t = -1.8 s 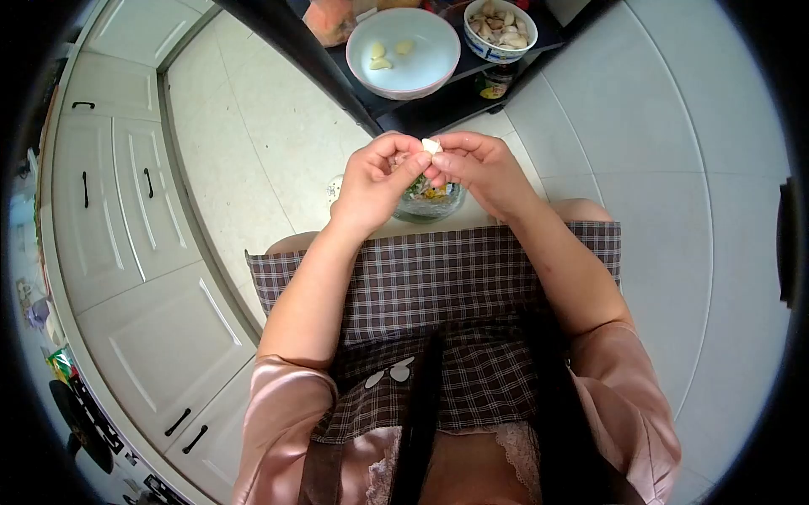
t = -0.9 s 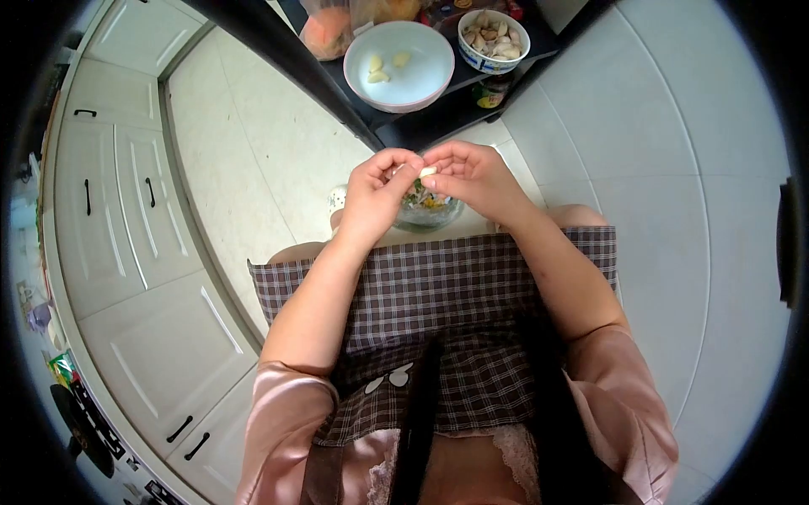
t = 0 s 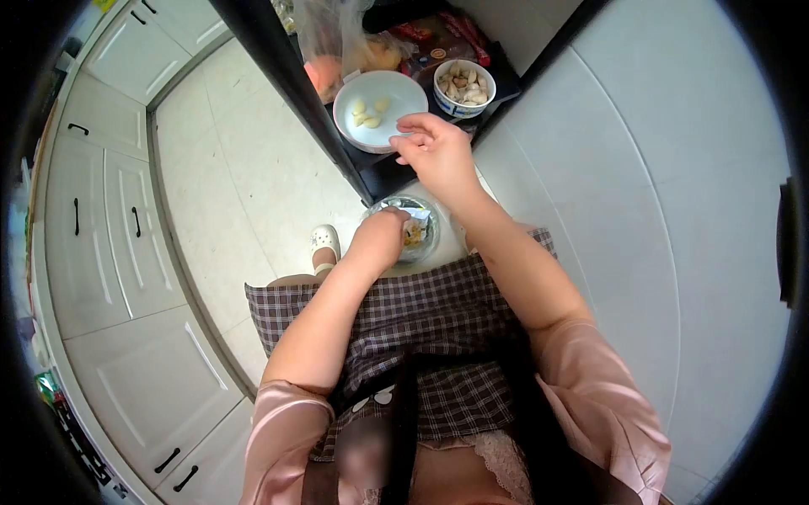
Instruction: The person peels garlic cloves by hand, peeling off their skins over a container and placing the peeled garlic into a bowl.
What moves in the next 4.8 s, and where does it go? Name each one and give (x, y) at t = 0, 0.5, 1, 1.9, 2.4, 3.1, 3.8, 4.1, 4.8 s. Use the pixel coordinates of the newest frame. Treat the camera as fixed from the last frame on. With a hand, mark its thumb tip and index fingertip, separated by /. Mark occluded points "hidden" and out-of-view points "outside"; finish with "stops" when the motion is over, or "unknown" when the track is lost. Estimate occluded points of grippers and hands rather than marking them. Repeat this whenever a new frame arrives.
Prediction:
small garlic clove: hidden hidden hidden (412, 223) (419, 221) (427, 206) (433, 204) (428, 195) (420, 204)
left hand: (400, 227)/(407, 218) (406, 231)/(408, 227) (405, 241)/(404, 230) (398, 227)/(393, 223) (413, 223)/(415, 224) (399, 224)/(395, 227) (406, 246)/(398, 239) (439, 236)/(435, 239) outside
right hand: (394, 141)/(399, 124) (464, 84)/(465, 80) (474, 70)/(474, 66) (415, 234)/(402, 218) (432, 228)/(420, 212) (432, 209)/(417, 198) (435, 207)/(423, 196) (428, 195)/(420, 189) (418, 209)/(411, 203)

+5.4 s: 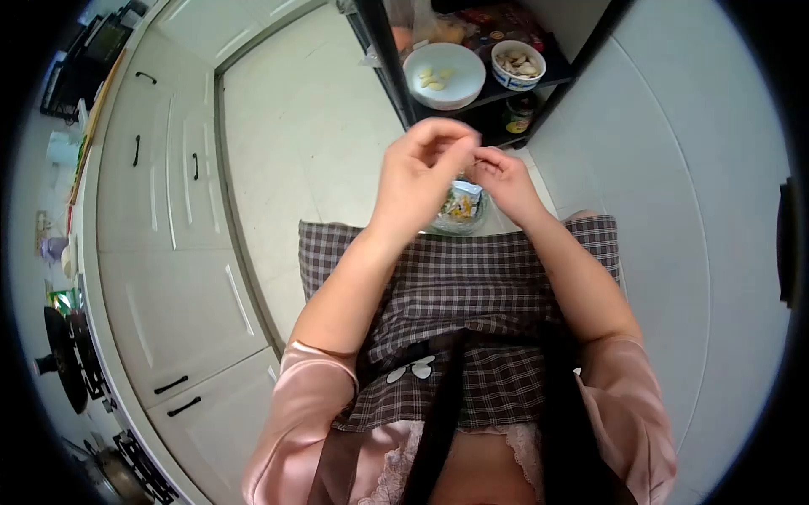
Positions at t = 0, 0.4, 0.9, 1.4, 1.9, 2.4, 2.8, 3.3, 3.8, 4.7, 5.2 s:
left hand: (468, 143)/(471, 137) (461, 160)/(461, 156) (458, 169)/(454, 170) (444, 160)/(442, 165) (448, 172)/(445, 171) (463, 161)/(461, 158) (458, 163)/(456, 160) (451, 158)/(450, 157) (449, 151)/(451, 149) (460, 155)/(458, 155) (446, 140)/(454, 141)
right hand: (468, 170)/(463, 153) (468, 167)/(459, 147) (466, 175)/(457, 157) (472, 164)/(459, 147) (475, 160)/(470, 141) (468, 169)/(468, 156) (467, 170)/(463, 159) (481, 151)/(475, 140) (476, 161)/(469, 144) (469, 165)/(469, 150) (493, 143)/(479, 138)

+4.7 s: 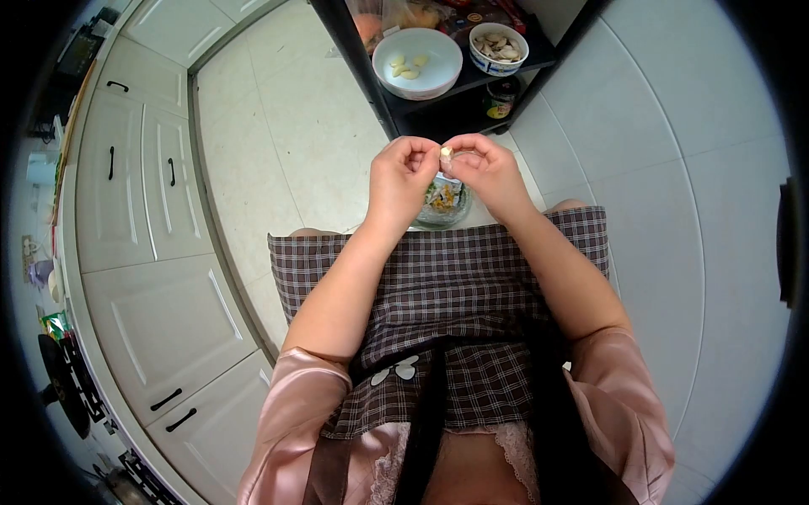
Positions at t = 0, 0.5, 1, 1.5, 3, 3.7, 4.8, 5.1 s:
small garlic clove: (446, 154) (458, 142) (460, 146) (454, 151) (452, 146) (447, 153) (448, 150) (453, 144)
left hand: (435, 152)/(434, 151) (419, 137)/(428, 138) (441, 159)/(441, 146) (443, 163)/(443, 156) (447, 164)/(442, 154) (442, 159)/(442, 158) (437, 151)/(442, 155) (431, 155)/(436, 151)
right hand: (446, 163)/(445, 147) (472, 137)/(456, 133) (474, 135)/(457, 132) (467, 139)/(454, 140) (463, 143)/(453, 132) (460, 146)/(448, 139) (456, 152)/(446, 141) (462, 145)/(455, 134)

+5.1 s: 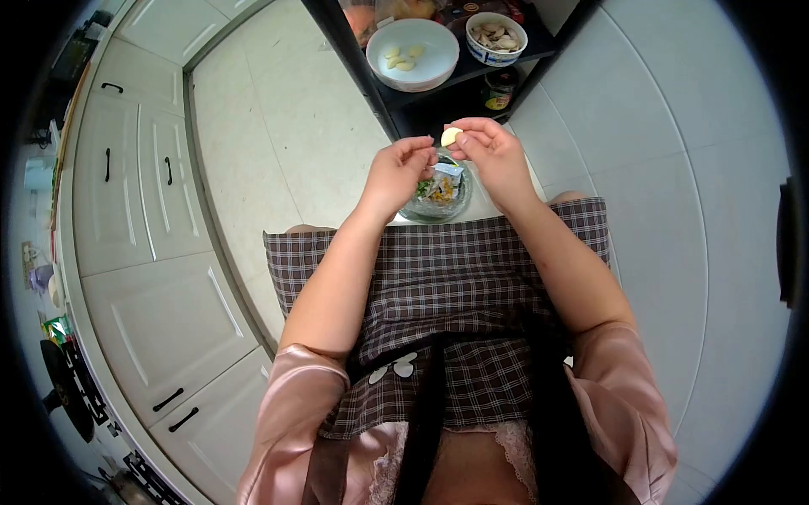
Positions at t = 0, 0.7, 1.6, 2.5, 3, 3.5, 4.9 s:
small garlic clove: (450, 136) (445, 143) (416, 73) stops
left hand: (427, 148)/(433, 143) (436, 160)/(431, 154) (435, 168)/(443, 158) (448, 172)/(445, 163) (447, 174)/(444, 167) (452, 175)/(446, 170) (444, 131)/(441, 115)
right hand: (459, 136)/(452, 125) (455, 142)/(449, 132) (505, 25)/(501, 12) (483, 36)/(483, 24) (490, 19)/(492, 13) (503, 47)/(513, 39) (453, 122)/(448, 115)

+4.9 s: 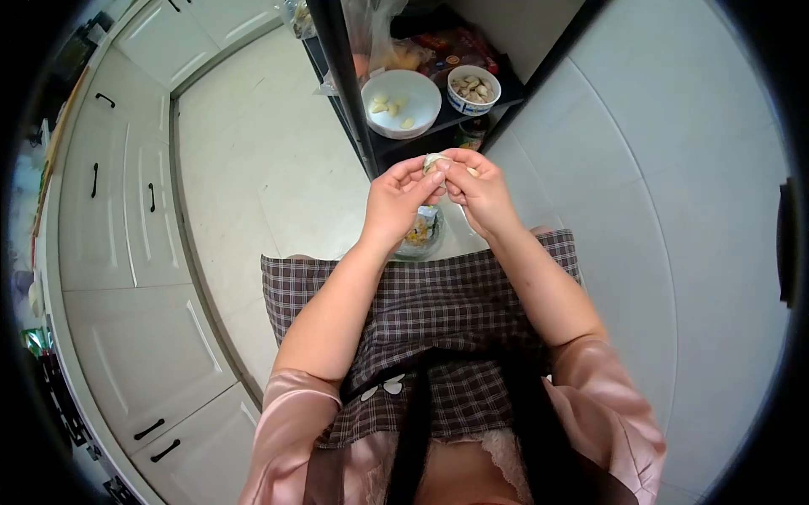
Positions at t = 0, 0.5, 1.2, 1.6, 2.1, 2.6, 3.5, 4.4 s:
garlic clove with tan skin: (434, 164) (433, 178) (429, 175) (427, 178) (421, 187) (427, 173) (426, 172) (420, 185)
garlic clove with white skin: (471, 173) (465, 179) (460, 179) (458, 183) hidden hidden (456, 185) hidden
left hand: (435, 172)/(431, 159) (430, 184)/(428, 173) (416, 179)/(419, 183) (419, 182)/(422, 183) (408, 190)/(412, 192) (411, 180)/(414, 180) (419, 182)/(417, 172) (413, 192)/(413, 197)
right hand: (443, 165)/(438, 159) (443, 179)/(438, 172) (429, 193)/(430, 171) (432, 188)/(435, 173) (430, 195)/(434, 182) (434, 179)/(429, 171) (428, 182)/(423, 168) (431, 190)/(422, 172)

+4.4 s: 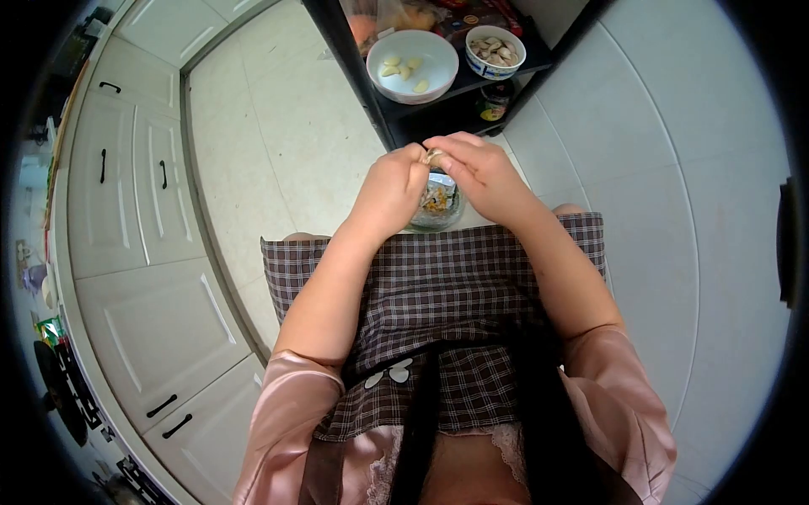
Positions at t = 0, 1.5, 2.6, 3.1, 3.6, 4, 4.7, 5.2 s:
garlic clove with tan skin: (431, 157) (444, 151) (448, 158) (447, 157) (448, 152) (439, 159) (443, 149) (425, 143)
left hand: (423, 164)/(425, 169) (410, 157)/(420, 170) (433, 167)/(435, 162) (431, 165)/(430, 165) (437, 167)/(439, 157) (433, 169)/(433, 166) (438, 167)/(435, 146) (427, 152)/(427, 132)
right hand: (444, 163)/(434, 142) (450, 142)/(437, 149) (451, 141)/(441, 155) (447, 142)/(438, 154) (448, 138)/(443, 142) (439, 148)/(445, 146) (451, 135)/(447, 139) (442, 146)/(440, 143)

